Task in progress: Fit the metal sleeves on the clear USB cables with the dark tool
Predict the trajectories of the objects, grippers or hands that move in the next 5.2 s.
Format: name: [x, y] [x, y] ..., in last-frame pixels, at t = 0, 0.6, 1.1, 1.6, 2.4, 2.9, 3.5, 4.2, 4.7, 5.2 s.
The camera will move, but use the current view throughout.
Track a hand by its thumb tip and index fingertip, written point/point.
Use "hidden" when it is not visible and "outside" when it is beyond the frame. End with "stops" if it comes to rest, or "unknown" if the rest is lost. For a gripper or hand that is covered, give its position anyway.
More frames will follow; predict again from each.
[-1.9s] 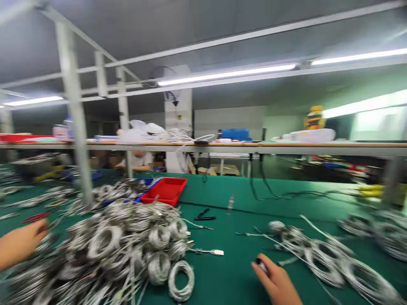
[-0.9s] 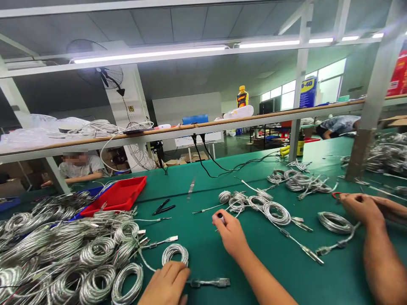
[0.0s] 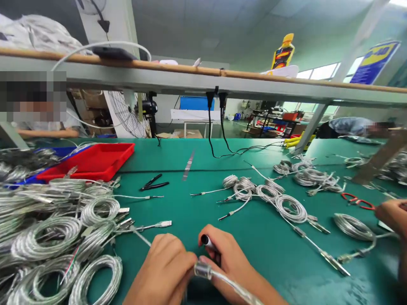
black and white marker-like tool: [207, 242] [206, 259] [204, 259] [204, 255] [202, 256] [203, 258] [208, 252] [205, 256] [204, 263] [203, 265]
coiled clear USB cable: [198, 271] [197, 271] [197, 271] [195, 268] [195, 268] [195, 271] [192, 267] [194, 272] [197, 279] [197, 280]
left hand: [193, 261]/[196, 273] [190, 265]/[193, 279] [187, 267]/[191, 283] [185, 265]/[195, 277] [187, 263]/[196, 278] [187, 265]/[195, 280] [185, 261]/[197, 269] [186, 264]/[194, 275] [191, 271]/[198, 288] [194, 269]/[196, 293]
right hand: [198, 255]/[202, 252] [195, 269]/[206, 272] [189, 271]/[203, 280] [189, 271]/[206, 274] [187, 271]/[208, 271] [188, 276]/[210, 273] [194, 273]/[211, 268] [190, 284]/[210, 272] [185, 285]/[208, 275] [186, 288]/[209, 280]

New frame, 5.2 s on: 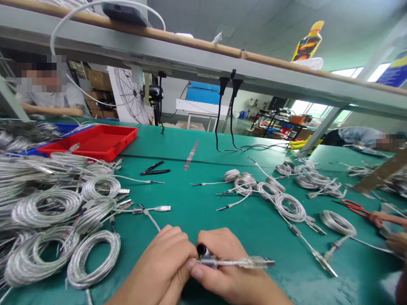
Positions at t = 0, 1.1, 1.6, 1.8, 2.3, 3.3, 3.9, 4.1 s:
black and white marker-like tool: [203, 250] [203, 250] [205, 240] [205, 243] [205, 245] [203, 237] [204, 249] [204, 249]
coiled clear USB cable: [202, 262] [204, 262] [199, 251] [203, 257] [205, 256] [200, 249] [203, 259] [203, 258]
left hand: [194, 253]/[194, 275] [194, 253]/[195, 273] [192, 247]/[198, 260] [194, 250]/[198, 269] [192, 254]/[199, 272] [190, 247]/[196, 266] [199, 256]/[192, 277] [201, 257]/[192, 279]
right hand: [186, 269]/[207, 264] [186, 269]/[210, 265] [193, 249]/[207, 257] [186, 261]/[207, 258] [189, 259]/[209, 262] [190, 258]/[191, 242] [192, 268]/[201, 263] [194, 266]/[203, 263]

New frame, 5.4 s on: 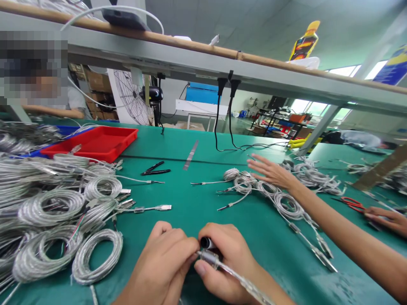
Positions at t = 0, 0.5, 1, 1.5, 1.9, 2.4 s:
black and white marker-like tool: [207, 244] [206, 246] [204, 248] [201, 250] [203, 240] [203, 241]
coiled clear USB cable: [204, 256] [206, 257] [202, 261] [201, 261] [198, 249] [199, 254]
left hand: [187, 249]/[194, 265] [188, 249]/[195, 267] [192, 249]/[190, 275] [192, 247]/[186, 277] [188, 246]/[194, 260] [189, 247]/[188, 272]
right hand: [190, 260]/[200, 254] [191, 258]/[201, 257] [193, 264]/[200, 262] [187, 265]/[204, 265] [193, 248]/[204, 253] [188, 256]/[201, 255]

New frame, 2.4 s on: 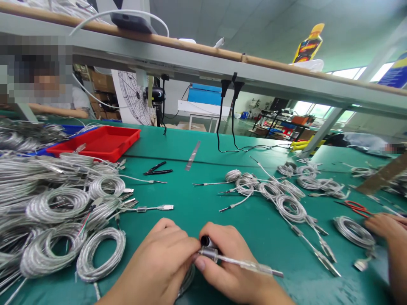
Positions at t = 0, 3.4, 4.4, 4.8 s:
black and white marker-like tool: [206, 241] [202, 265] [231, 242] [229, 239]
coiled clear USB cable: [202, 254] [222, 229] [188, 212] [191, 215]
left hand: [192, 247]/[191, 272] [172, 218]/[172, 217] [181, 221]/[192, 203] [180, 223]/[193, 208]
right hand: [191, 256]/[204, 255] [179, 281]/[177, 253] [212, 205]/[205, 202] [219, 205]/[216, 211]

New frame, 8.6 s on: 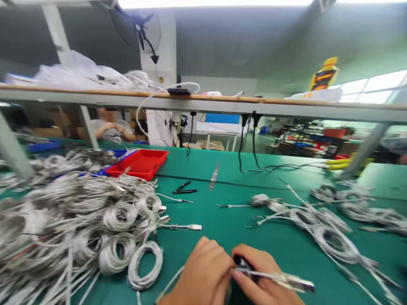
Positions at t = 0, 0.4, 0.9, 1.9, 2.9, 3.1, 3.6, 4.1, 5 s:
black and white marker-like tool: [240, 261] [241, 265] [244, 256] [241, 261] [246, 266] [246, 266] [246, 265] [242, 263] [249, 257]
coiled clear USB cable: [234, 272] [237, 277] [237, 269] [233, 280] [234, 281] [235, 281] [237, 282] [237, 279] [235, 271]
left hand: [233, 267]/[232, 277] [231, 269]/[231, 283] [228, 265]/[237, 271] [226, 265]/[234, 280] [229, 268]/[235, 287] [227, 270]/[235, 287] [228, 270]/[239, 283] [228, 269]/[238, 282] [225, 263]/[235, 272]
right hand: [236, 271]/[235, 270] [234, 272]/[234, 273] [236, 261]/[236, 266] [236, 269]/[235, 272] [235, 272]/[240, 279] [235, 273]/[241, 279] [235, 278]/[236, 272] [232, 271]/[238, 278] [237, 269]/[237, 261]

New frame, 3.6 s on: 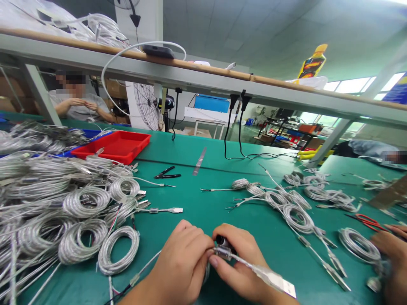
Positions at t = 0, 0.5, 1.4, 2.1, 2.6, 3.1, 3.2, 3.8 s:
black and white marker-like tool: [221, 241] [218, 239] [226, 233] [224, 236] [221, 233] [221, 231] [224, 235] [222, 247]
coiled clear USB cable: [212, 256] [212, 254] [211, 247] [211, 247] [211, 248] [210, 274] [211, 275] [213, 272]
left hand: [204, 247]/[214, 257] [204, 246]/[213, 256] [202, 241]/[210, 247] [203, 241]/[212, 250] [206, 242]/[213, 251] [209, 242]/[214, 253] [209, 246]/[212, 260] [208, 254]/[214, 273]
right hand: [210, 253]/[211, 247] [208, 247]/[214, 252] [213, 245]/[213, 237] [214, 242]/[215, 247] [213, 237]/[214, 244] [218, 229]/[216, 246] [219, 236]/[217, 248] [214, 257]/[217, 259]

